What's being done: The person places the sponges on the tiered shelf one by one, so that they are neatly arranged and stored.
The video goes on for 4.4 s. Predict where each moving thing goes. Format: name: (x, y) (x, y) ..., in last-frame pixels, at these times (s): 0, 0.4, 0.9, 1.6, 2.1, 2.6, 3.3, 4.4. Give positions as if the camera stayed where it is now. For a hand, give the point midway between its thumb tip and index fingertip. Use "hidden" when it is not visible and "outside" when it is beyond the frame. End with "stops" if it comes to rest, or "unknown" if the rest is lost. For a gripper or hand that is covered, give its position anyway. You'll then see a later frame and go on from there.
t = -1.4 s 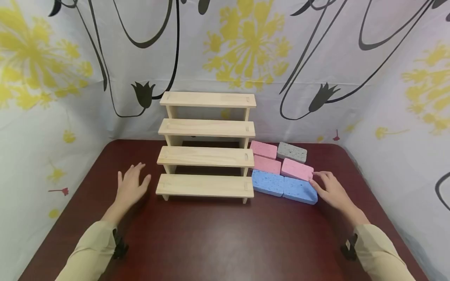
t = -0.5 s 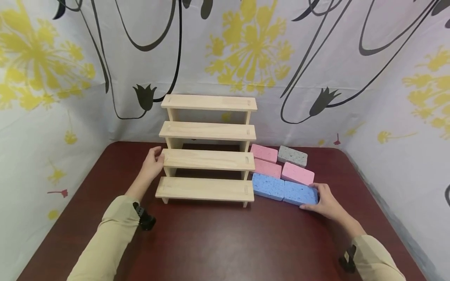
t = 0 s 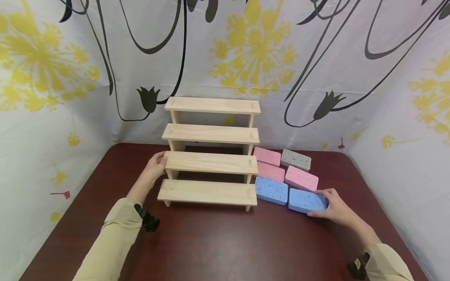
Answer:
blue sponge: (307, 201) (306, 194) (287, 180) (260, 151) (231, 137) (217, 127) (198, 103) (189, 102)
right hand: (316, 202) (314, 195) (296, 181) (268, 152) (240, 137) (226, 126) (207, 103) (199, 102)

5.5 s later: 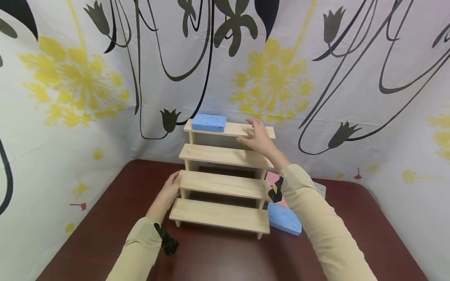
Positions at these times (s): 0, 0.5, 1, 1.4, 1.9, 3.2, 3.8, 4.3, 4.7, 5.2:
blue sponge: (284, 219) (284, 219) (284, 219) (284, 219) (284, 219) (287, 215) (296, 195) (295, 174) (294, 168) (283, 156)
right hand: (245, 128) (266, 135) (279, 152) (285, 175) (290, 208) (293, 215) (304, 196) (303, 175) (302, 168) (292, 156)

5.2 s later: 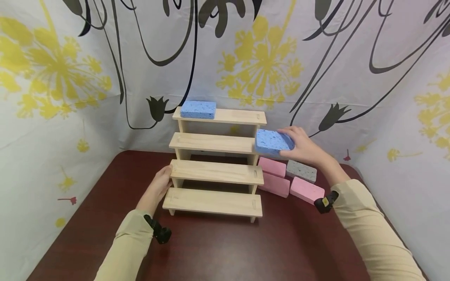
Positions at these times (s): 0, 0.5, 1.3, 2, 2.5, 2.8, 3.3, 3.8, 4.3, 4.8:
blue sponge: (274, 142) (260, 128) (245, 111) (238, 112) stops
right hand: (283, 142) (269, 128) (253, 112) (246, 114) (246, 114) (247, 114) (245, 113) (256, 113) (269, 126) (279, 154)

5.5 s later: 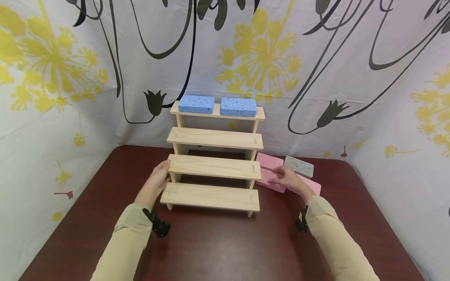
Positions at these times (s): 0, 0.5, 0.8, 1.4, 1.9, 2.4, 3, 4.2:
dark pink sponge: (271, 180) (270, 180) (270, 180) (270, 179) (272, 176) (276, 170) (282, 160) (250, 140)
right hand: (275, 176) (272, 178) (272, 178) (271, 179) (273, 176) (280, 170) (286, 160) (255, 139)

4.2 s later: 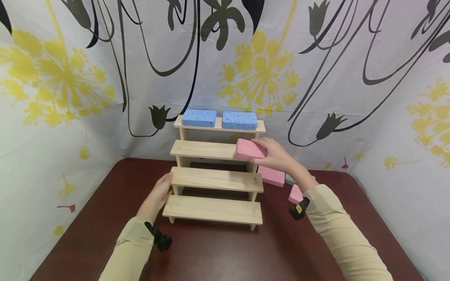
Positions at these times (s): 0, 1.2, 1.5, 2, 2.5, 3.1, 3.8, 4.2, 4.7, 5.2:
dark pink sponge: (252, 151) (207, 146) (199, 147) stops
right hand: (256, 150) (209, 144) (202, 145) (202, 147) (202, 144) (209, 146) (236, 150) (250, 152) (267, 157) (281, 163)

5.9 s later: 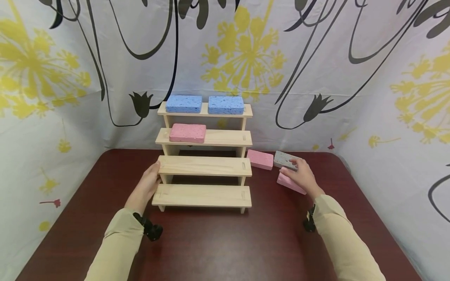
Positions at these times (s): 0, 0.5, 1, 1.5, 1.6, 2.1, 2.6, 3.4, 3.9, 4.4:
light pink sponge: (290, 182) (292, 179) (292, 179) (293, 177) (292, 176) (285, 168) (276, 160) (258, 143) (234, 135) (215, 132)
right hand: (290, 166) (296, 175) (295, 178) (295, 177) (294, 176) (286, 168) (279, 160) (266, 143) (243, 135) (227, 133)

